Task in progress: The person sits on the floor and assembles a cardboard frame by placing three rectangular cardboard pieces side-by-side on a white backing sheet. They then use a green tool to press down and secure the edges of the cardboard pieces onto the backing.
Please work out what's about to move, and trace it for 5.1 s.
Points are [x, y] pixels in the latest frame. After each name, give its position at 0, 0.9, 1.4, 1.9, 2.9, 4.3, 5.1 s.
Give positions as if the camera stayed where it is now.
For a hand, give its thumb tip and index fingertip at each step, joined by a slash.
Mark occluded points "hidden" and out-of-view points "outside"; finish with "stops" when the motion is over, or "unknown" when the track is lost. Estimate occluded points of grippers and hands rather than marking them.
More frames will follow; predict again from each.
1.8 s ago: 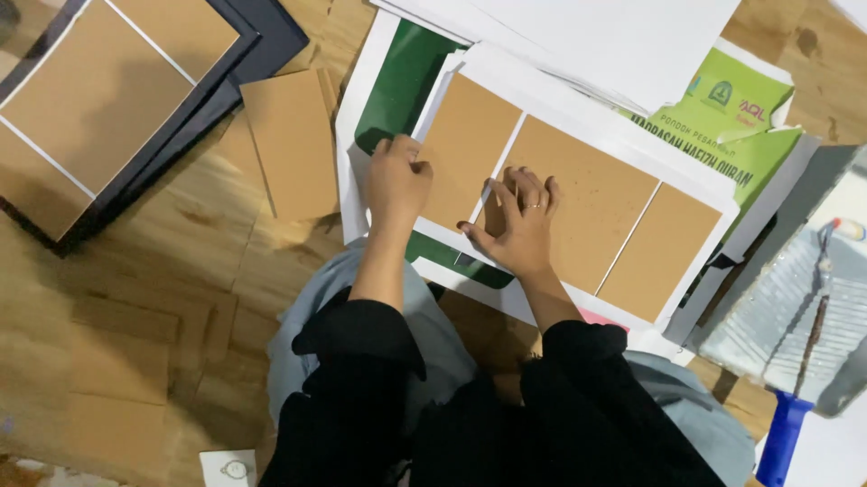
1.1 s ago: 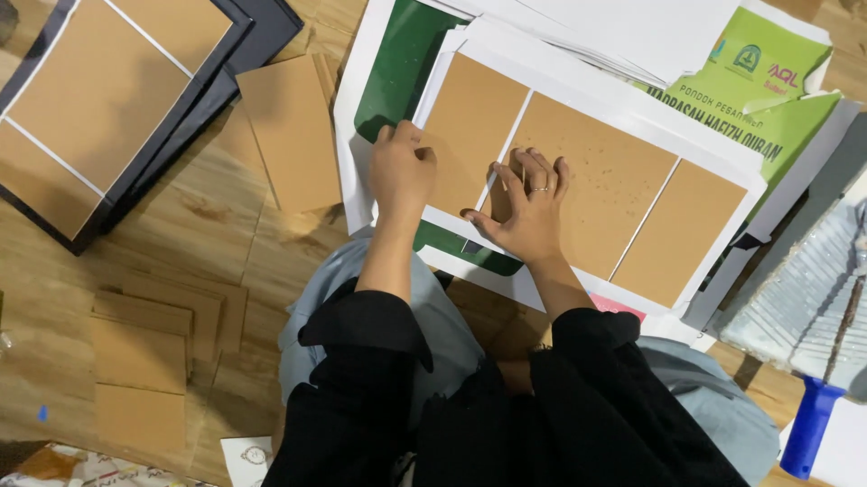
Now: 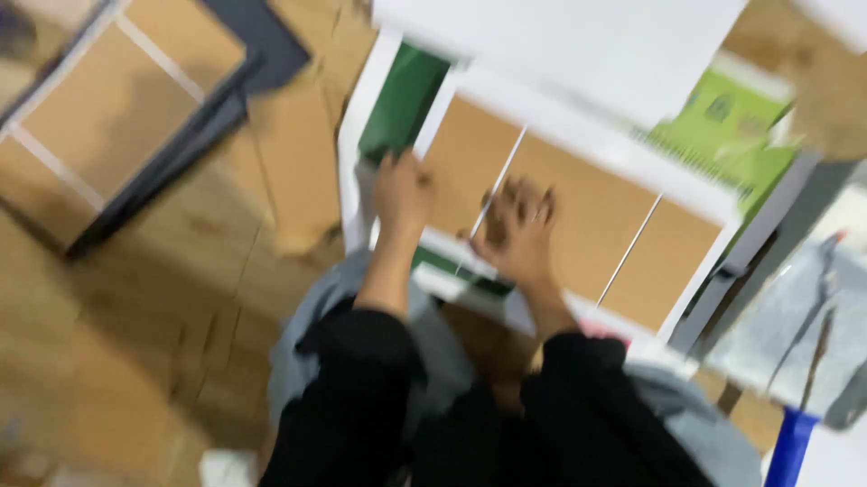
left hand: [423, 177]/[416, 170] [421, 172]/[421, 164] [397, 154]/[390, 157] [412, 171]/[398, 177] [506, 162]/[510, 122] [505, 158]/[515, 117] [521, 166]/[517, 119]
right hand: [465, 236]/[490, 195] [473, 221]/[491, 186] [463, 226]/[487, 188] [463, 228]/[488, 188] [505, 206]/[520, 168] [536, 165]/[513, 208] [666, 146]/[639, 182]

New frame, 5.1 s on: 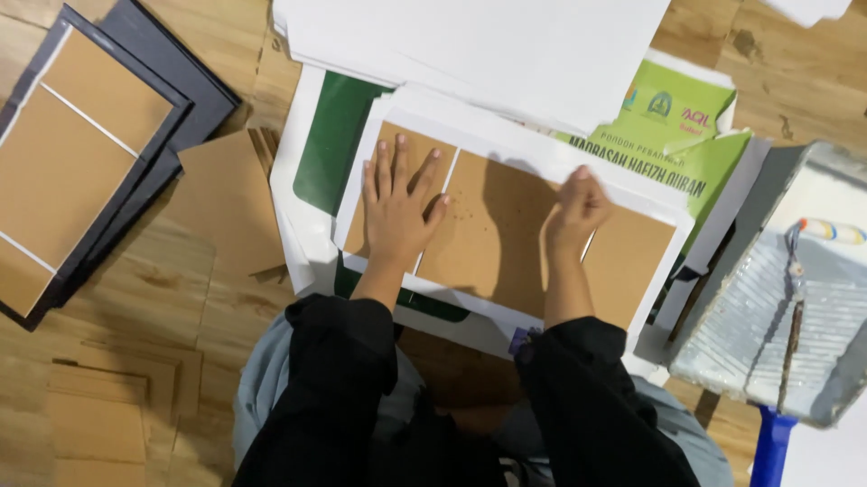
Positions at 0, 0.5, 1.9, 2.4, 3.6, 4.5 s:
left hand: [450, 197]/[439, 151] [449, 197]/[440, 150] [418, 182]/[421, 159] [361, 243]/[344, 226] [367, 261]/[333, 233] [452, 332]/[472, 297]
right hand: [587, 166]/[567, 202] [554, 215]/[529, 251] [657, 329]/[662, 326] [628, 327]/[648, 330] [540, 349]/[558, 310] [552, 341]/[554, 305]

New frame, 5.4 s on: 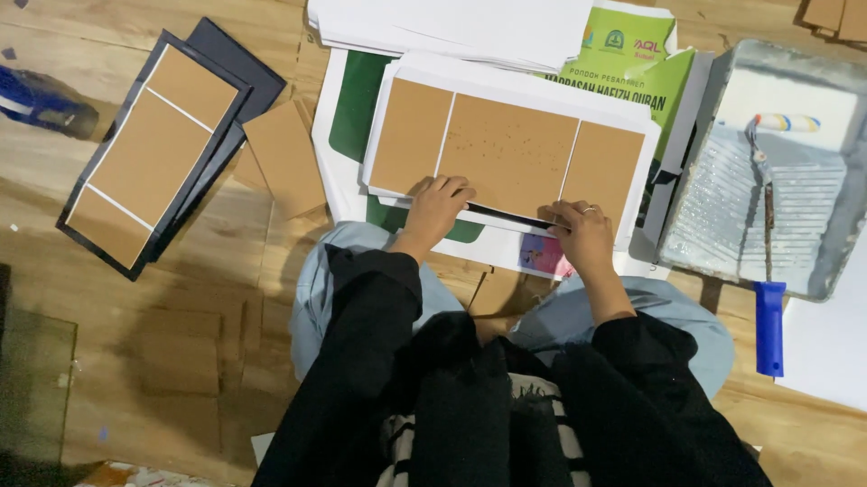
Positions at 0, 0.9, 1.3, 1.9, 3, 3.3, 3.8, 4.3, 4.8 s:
small green tool: hidden hidden hidden hidden hidden hidden [697, 249] [556, 216] [556, 216]
left hand: [468, 202]/[471, 193] [234, 227]/[200, 207] [311, 284]/[317, 249] [327, 256]/[334, 223] [259, 273]/[239, 263] [260, 260]/[244, 244] [469, 160]/[481, 127] [528, 162]/[531, 127] [523, 112]/[531, 87]
right hand: [554, 231]/[553, 209] [579, 223]/[591, 201] [566, 219]/[570, 205] [728, 232]/[725, 222] [714, 351]/[711, 350] [708, 358]/[703, 360] [674, 245]/[706, 243] [563, 153]/[569, 132] [541, 137]/[559, 83]

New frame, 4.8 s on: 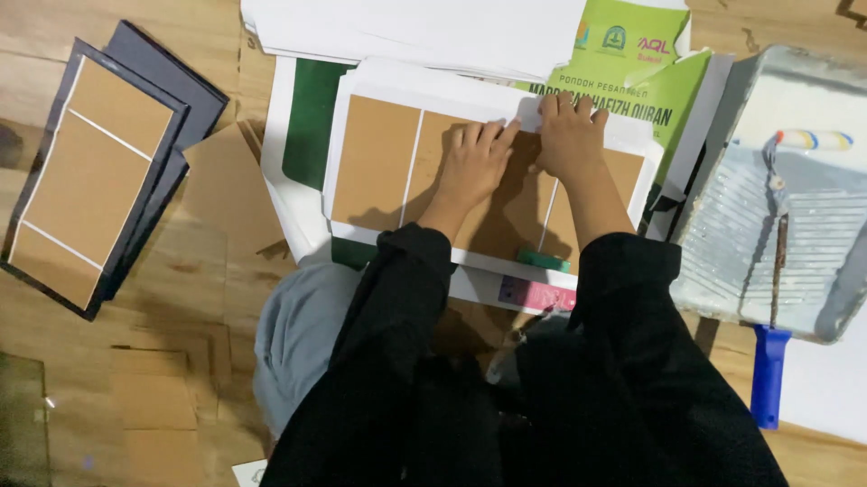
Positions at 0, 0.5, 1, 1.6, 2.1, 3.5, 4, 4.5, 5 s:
small green tool: [543, 260] [543, 260] [543, 260] [543, 260] [543, 260] [600, 149] [627, 151] [470, 130] [459, 127]
left hand: [508, 148]/[517, 122] [517, 140]/[523, 99] [505, 130]/[522, 112] [527, 174]/[540, 140] [530, 175]/[539, 146] [524, 171]/[522, 141] [459, 165]/[434, 108] [434, 153]/[423, 113] [429, 145]/[412, 115]
right hand: [532, 166]/[553, 105] [535, 168]/[555, 120] [544, 157]/[555, 110] [553, 167]/[574, 143] [545, 195]/[556, 187] [595, 161]/[597, 141] [616, 158]/[631, 143] [467, 143]/[465, 123] [454, 139]/[453, 120]

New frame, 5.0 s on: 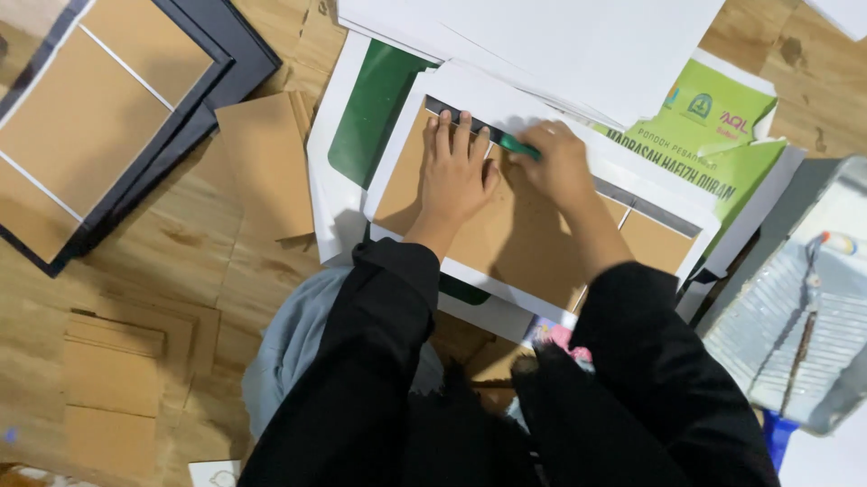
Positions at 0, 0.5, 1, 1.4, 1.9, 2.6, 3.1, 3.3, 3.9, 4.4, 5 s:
white backing sheet with three cardboard panels: [531, 210] [526, 215] [536, 224] [533, 221] [532, 227] [536, 227] [584, 229] [789, 255] [533, 263] [537, 275] [531, 277]
small green tool: [519, 147] [507, 138] [425, 106] [615, 186] [608, 184] [575, 278] [502, 320] [525, 363] [514, 341] stops
left hand: [494, 162]/[486, 127] [485, 163]/[478, 139] [448, 152]/[438, 126] [484, 141]/[481, 104] [499, 148]/[483, 102] [554, 237]/[574, 162] [626, 204]/[608, 183] [731, 183]/[655, 190] [482, 328]/[536, 301] [477, 295]/[482, 268] [474, 324]/[508, 288]
right hand: [513, 159]/[519, 140] [499, 149]/[508, 133] [438, 117]/[429, 98] [609, 196]/[625, 191] [604, 191]/[621, 194] [573, 297]/[590, 293] [510, 343]/[519, 333] [536, 357]/[567, 341] [549, 321]/[531, 295] [608, 342]/[577, 297] [571, 342]/[575, 297]

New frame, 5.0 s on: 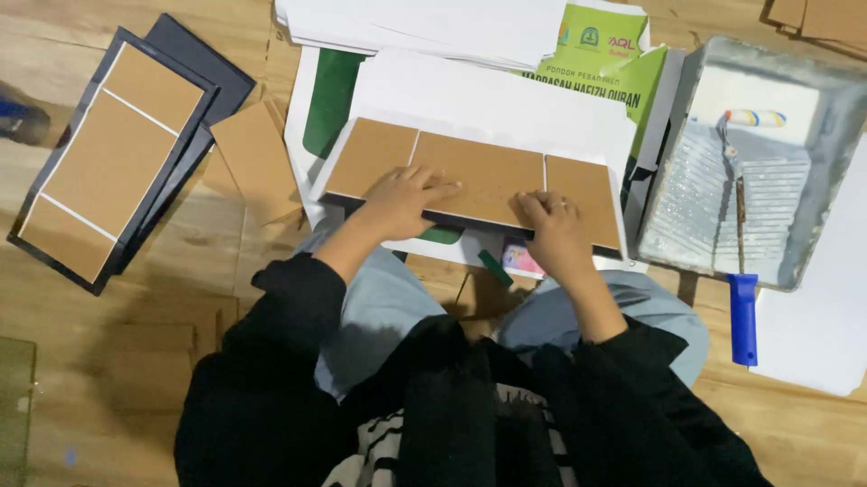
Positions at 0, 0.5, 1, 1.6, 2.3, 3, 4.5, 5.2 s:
white backing sheet with three cardboard panels: [477, 183] [471, 168] [467, 174] [469, 166] [466, 171] [466, 172] [460, 164] [459, 165]
small green tool: [496, 268] [496, 268] [496, 268] [496, 268] [556, 130] [508, 135] [340, 99] [478, 126]
left hand: [434, 222]/[457, 190] [481, 163]/[489, 128] [487, 169]/[504, 120] [508, 151]/[511, 124] [499, 153]/[502, 134] [489, 149]/[490, 112] [423, 145]/[414, 137] [422, 124]/[397, 82]
right hand: [532, 241]/[523, 199] [533, 180]/[538, 116] [522, 182]/[537, 121] [499, 187]/[519, 174] [551, 141]/[554, 118] [503, 141]/[504, 132] [348, 108]/[345, 98] [480, 138]/[478, 141]

